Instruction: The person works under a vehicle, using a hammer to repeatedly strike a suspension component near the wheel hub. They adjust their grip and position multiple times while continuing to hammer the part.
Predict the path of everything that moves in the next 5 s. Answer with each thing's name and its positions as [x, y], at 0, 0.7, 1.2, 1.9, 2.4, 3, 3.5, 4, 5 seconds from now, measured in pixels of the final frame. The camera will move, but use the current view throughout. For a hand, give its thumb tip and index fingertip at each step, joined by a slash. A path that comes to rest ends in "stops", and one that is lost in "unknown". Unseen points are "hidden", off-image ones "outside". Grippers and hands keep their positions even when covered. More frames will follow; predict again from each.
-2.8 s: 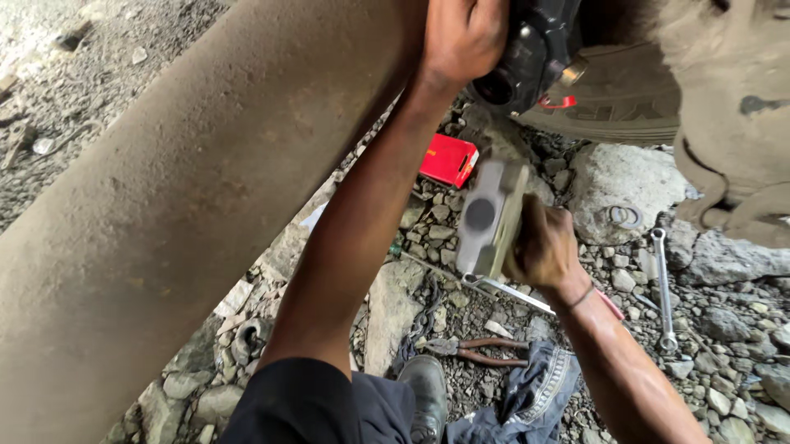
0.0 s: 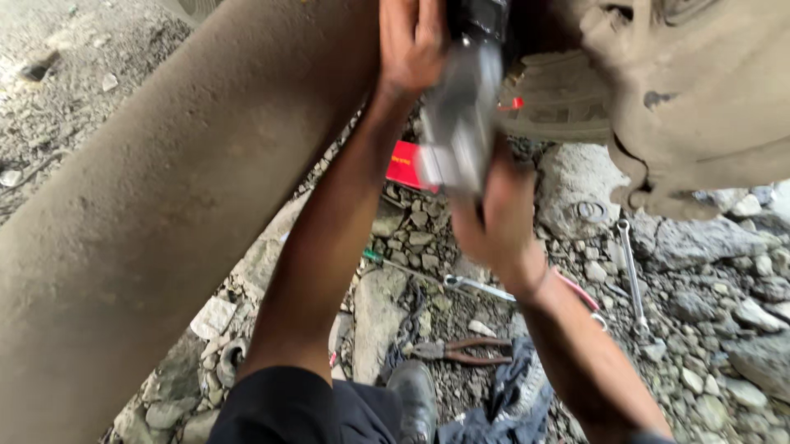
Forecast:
short sledgehammer with wooden handle: [462, 123] [455, 238] [447, 246] [475, 87] [468, 176] [451, 206] [503, 211] [444, 195] [441, 169]
black slack adjuster: [481, 25] [483, 54] [481, 61] [491, 3] [481, 54] [476, 51] [482, 52] [482, 50] [482, 46]
left hand: [434, 6]/outside outside [438, 10]/outside outside [441, 3]/outside outside outside unknown
right hand: [454, 169]/[461, 130] [458, 222]/[475, 196] [471, 217]/[484, 211] [460, 140]/[472, 120] [479, 209]/[478, 181] [450, 213]/[470, 186] [484, 219]/[489, 192] [457, 201]/[467, 162] [462, 181]/[475, 143]

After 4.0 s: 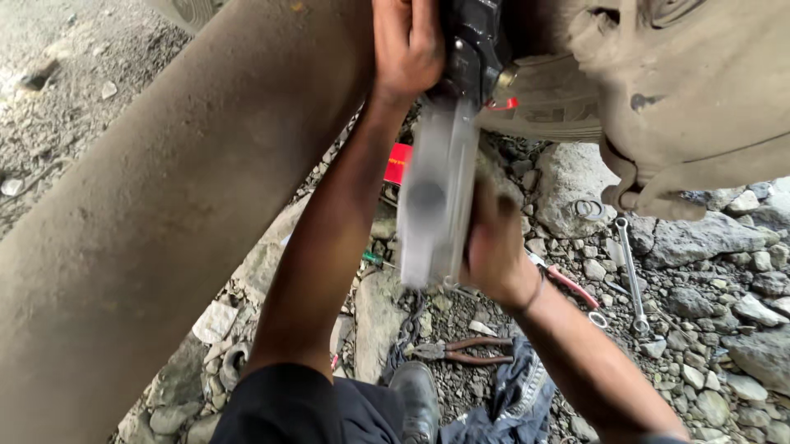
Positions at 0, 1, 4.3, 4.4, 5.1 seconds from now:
short sledgehammer with wooden handle: [439, 197] [437, 172] [586, 283] stops
silver offset ring wrench: [631, 276] [631, 276] [495, 156] [491, 155] [462, 183]
black slack adjuster: [476, 52] [476, 48] hidden [454, 62] [480, 48]
right hand: [453, 203]/[462, 164] [458, 183]/[470, 145] [505, 166]/[473, 170] [499, 166]/[469, 174] [480, 166]/[451, 176]

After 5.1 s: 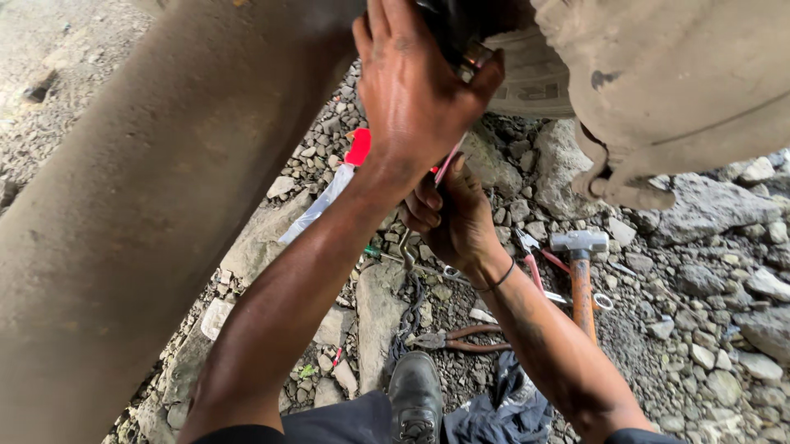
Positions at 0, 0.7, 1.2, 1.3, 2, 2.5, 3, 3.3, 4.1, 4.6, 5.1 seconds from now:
silver offset ring wrench: [442, 173] [508, 78] [444, 170] [444, 169] [500, 77] [460, 154] [504, 74] [510, 59] [450, 140] [496, 70] [500, 64]
black slack adjuster: [452, 27] [443, 21] [456, 15] [455, 12] [443, 10] [453, 16] [437, 10] [438, 13] [433, 3] stops
left hand: [490, 60]/outside [501, 57]/outside [491, 44]/outside [492, 45]/outside [502, 50]/outside [515, 41]/outside [505, 48]/outside [504, 54]/outside [505, 35]/outside [508, 45]/outside [494, 36]/outside
right hand: [463, 153]/[433, 165] [516, 67]/[493, 76] [470, 166]/[435, 211] [470, 169]/[434, 215] [504, 79]/[486, 94] [495, 142]/[457, 181] [513, 78]/[495, 102] [521, 73]/[493, 68] [482, 145]/[447, 190] [511, 80]/[502, 111] [512, 70]/[495, 98]

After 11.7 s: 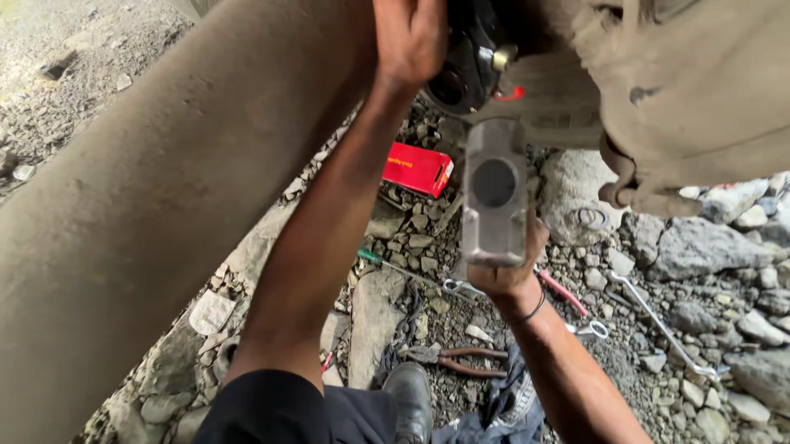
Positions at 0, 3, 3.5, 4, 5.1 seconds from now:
short sledgehammer with wooden handle: [496, 195] [405, 192] [465, 169] [445, 205] [446, 344]
black slack adjuster: [469, 59] hidden hidden [463, 74] [419, 101]
right hand: [487, 223]/[493, 208] [415, 219]/[433, 204] [469, 191]/[478, 179] [450, 237]/[471, 228] [435, 358]/[456, 344]

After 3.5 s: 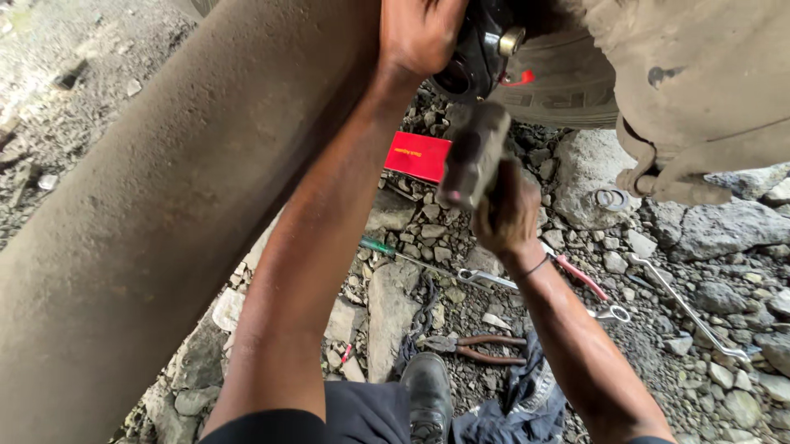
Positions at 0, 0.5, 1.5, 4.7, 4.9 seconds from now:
short sledgehammer with wooden handle: [475, 157] [456, 194] [463, 332] [486, 231] [494, 54]
black slack adjuster: hidden [469, 59] [425, 91] [482, 38] [459, 5]
right hand: [480, 179]/[489, 166] [462, 227]/[484, 217] [453, 346]/[473, 332] [479, 203]/[508, 184] [490, 134]/[511, 107]

